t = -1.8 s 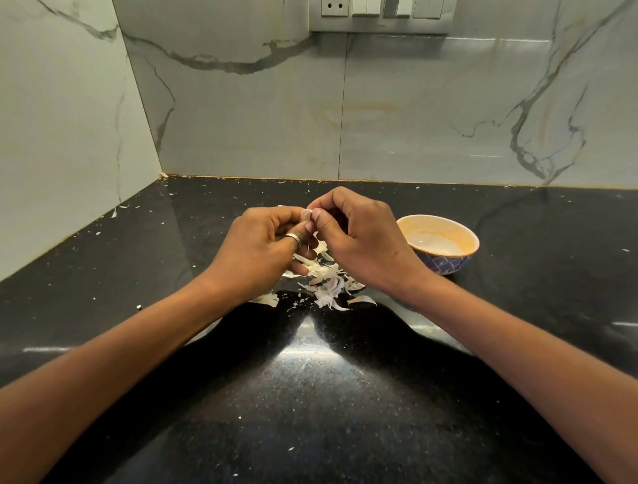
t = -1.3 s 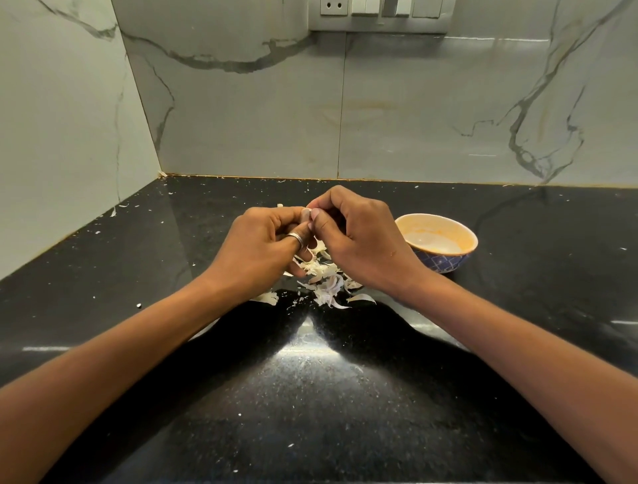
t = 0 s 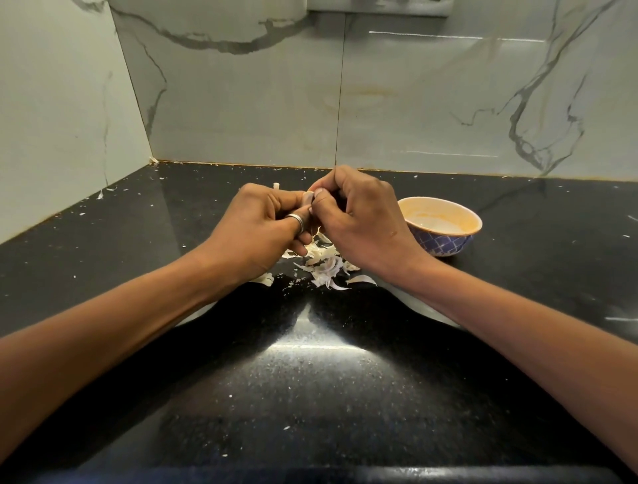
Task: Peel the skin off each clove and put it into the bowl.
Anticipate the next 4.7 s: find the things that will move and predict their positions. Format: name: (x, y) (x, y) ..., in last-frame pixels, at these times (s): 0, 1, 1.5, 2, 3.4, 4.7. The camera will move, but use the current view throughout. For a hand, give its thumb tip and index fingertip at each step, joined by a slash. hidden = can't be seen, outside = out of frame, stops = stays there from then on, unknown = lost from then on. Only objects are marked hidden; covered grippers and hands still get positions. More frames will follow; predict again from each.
small garlic clove: (308, 198) (305, 190) (306, 193) (311, 194) (303, 182) (305, 191)
left hand: (309, 208)/(323, 216) (311, 199)/(327, 202) (313, 203)/(328, 215) (319, 204)/(333, 206) (303, 190)/(317, 182) (297, 185)/(301, 192)
right hand: (318, 189)/(314, 197) (316, 186)/(309, 194) (315, 188)/(311, 196) (318, 193)/(316, 200) (328, 186)/(327, 189) (302, 197)/(303, 193)

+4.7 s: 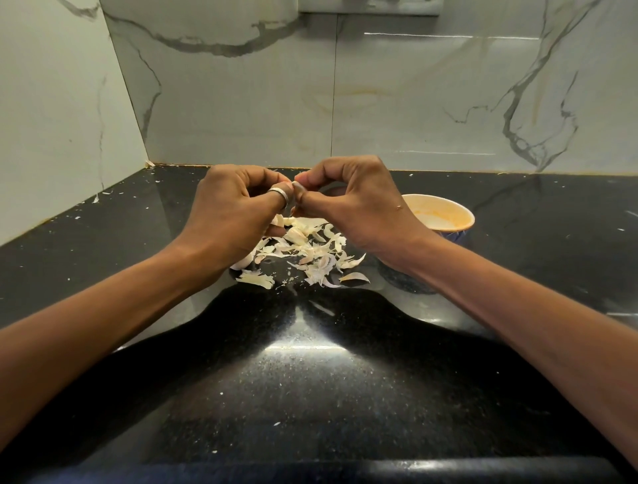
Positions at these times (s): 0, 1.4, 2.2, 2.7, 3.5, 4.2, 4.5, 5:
left hand: (289, 184)/(293, 191) (307, 199)/(305, 184) (305, 200)/(311, 188) (299, 200)/(312, 198) (303, 200)/(309, 188) (303, 201)/(307, 187) (301, 200)/(305, 187) (300, 197)/(303, 180)
right hand: (294, 196)/(296, 192) (303, 190)/(304, 182) (307, 193)/(304, 197) (310, 198)/(304, 204) (312, 195)/(307, 199) stops

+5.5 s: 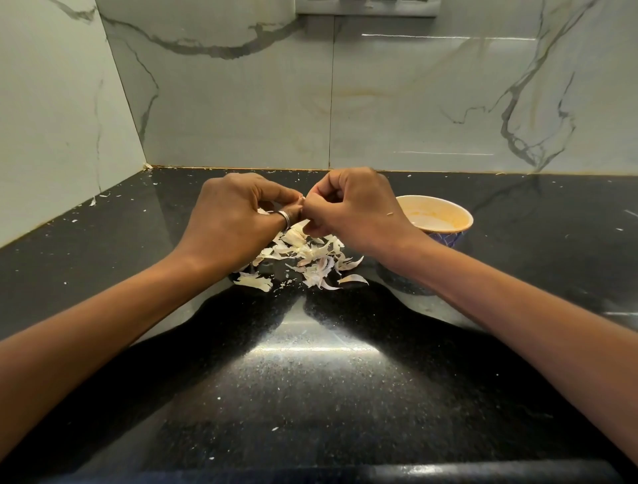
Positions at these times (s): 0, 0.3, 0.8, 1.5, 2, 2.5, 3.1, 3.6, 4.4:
small garlic clove: (301, 202) (296, 207) (298, 194) (290, 179) (288, 178) (293, 183) (286, 173) (297, 188) (296, 184)
left hand: (303, 205)/(305, 192) (298, 214)/(303, 200) (307, 206)/(302, 192) (292, 190)/(292, 173) (291, 191)/(294, 175) (296, 195)/(298, 177) (289, 183)/(291, 167) (301, 201)/(300, 180) (295, 192)/(299, 175)
right hand: (309, 203)/(310, 211) (306, 204)/(306, 214) (298, 202)/(311, 213) (323, 206)/(316, 207) (320, 191)/(314, 196) (310, 190)/(305, 190) (318, 202)/(307, 198) (299, 181)/(303, 191) (307, 204)/(316, 215)

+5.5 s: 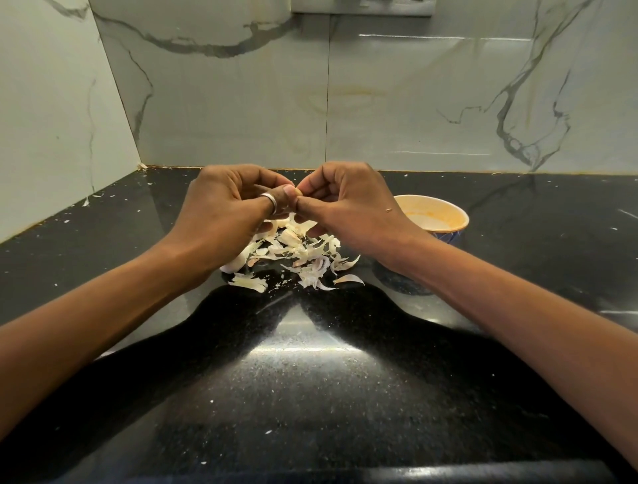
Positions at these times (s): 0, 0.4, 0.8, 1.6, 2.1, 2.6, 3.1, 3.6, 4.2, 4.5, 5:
left hand: (291, 191)/(293, 189) (288, 190)/(296, 189) (284, 189)/(291, 193) (268, 185)/(278, 195) (289, 189)/(293, 191) (279, 195)/(290, 201) (281, 193)/(291, 197) (299, 206)/(294, 190) (297, 200)/(303, 181) (296, 213)/(302, 180) (291, 200)/(299, 176)
right hand: (290, 202)/(300, 199) (294, 205)/(299, 200) (292, 206)/(299, 203) (298, 200)/(301, 194) (294, 197)/(294, 200) (294, 204)/(288, 204) (294, 205)/(287, 202) (298, 196)/(296, 193) (298, 194)/(299, 196) (299, 194)/(299, 198) (306, 195)/(300, 200)

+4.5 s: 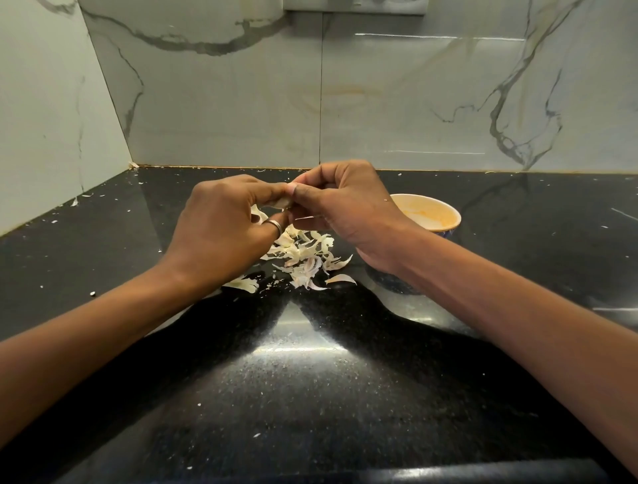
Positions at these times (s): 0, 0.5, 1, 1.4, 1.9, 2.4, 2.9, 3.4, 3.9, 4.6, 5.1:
small garlic clove: (284, 201) (286, 190) (290, 194) (290, 198) (292, 201) (291, 186) (283, 179) (250, 161) (273, 168) (287, 188) (287, 185)
left hand: (288, 212)/(293, 179) (282, 200)/(291, 175) (286, 203)/(292, 179) (290, 203)/(292, 183) (292, 207)/(293, 183) (294, 200)/(291, 179) (289, 192)/(283, 177) (251, 154)/(255, 159) (283, 180)/(275, 169) (298, 203)/(291, 178) (295, 204)/(290, 178)
right hand: (290, 193)/(291, 197) (297, 194)/(291, 199) (303, 194)/(297, 201) (298, 199)/(294, 206) (295, 199)/(295, 206) (296, 191)/(297, 196) (299, 187)/(296, 197) (304, 182)/(303, 195) (304, 191)/(301, 195) (300, 188)/(296, 191) (301, 186)/(297, 192)

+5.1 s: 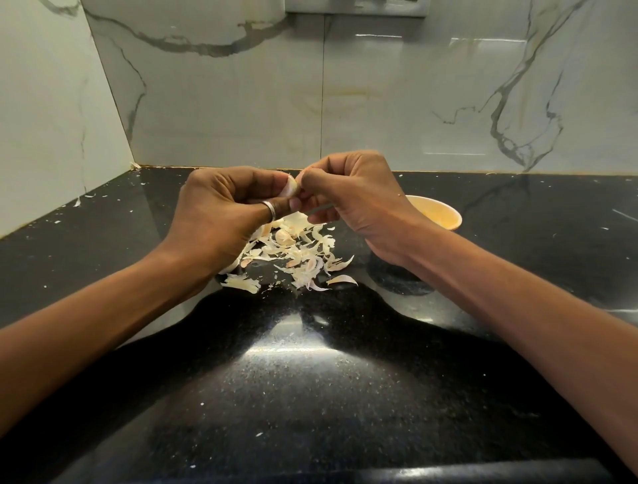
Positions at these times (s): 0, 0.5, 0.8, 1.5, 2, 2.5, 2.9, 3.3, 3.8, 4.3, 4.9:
small garlic clove: (289, 187) (280, 176) (268, 172) (268, 171) (281, 173) (291, 178) (292, 180) (294, 183) (296, 185) (292, 176) (274, 168)
left hand: (297, 205)/(292, 179) (287, 183)/(287, 175) (270, 171)/(278, 173) (267, 170)/(278, 171) (279, 181)/(288, 167) (288, 191)/(294, 168) (292, 191)/(303, 167) (293, 192)/(304, 168) (294, 196)/(304, 170) (287, 183)/(297, 171) (269, 172)/(282, 169)

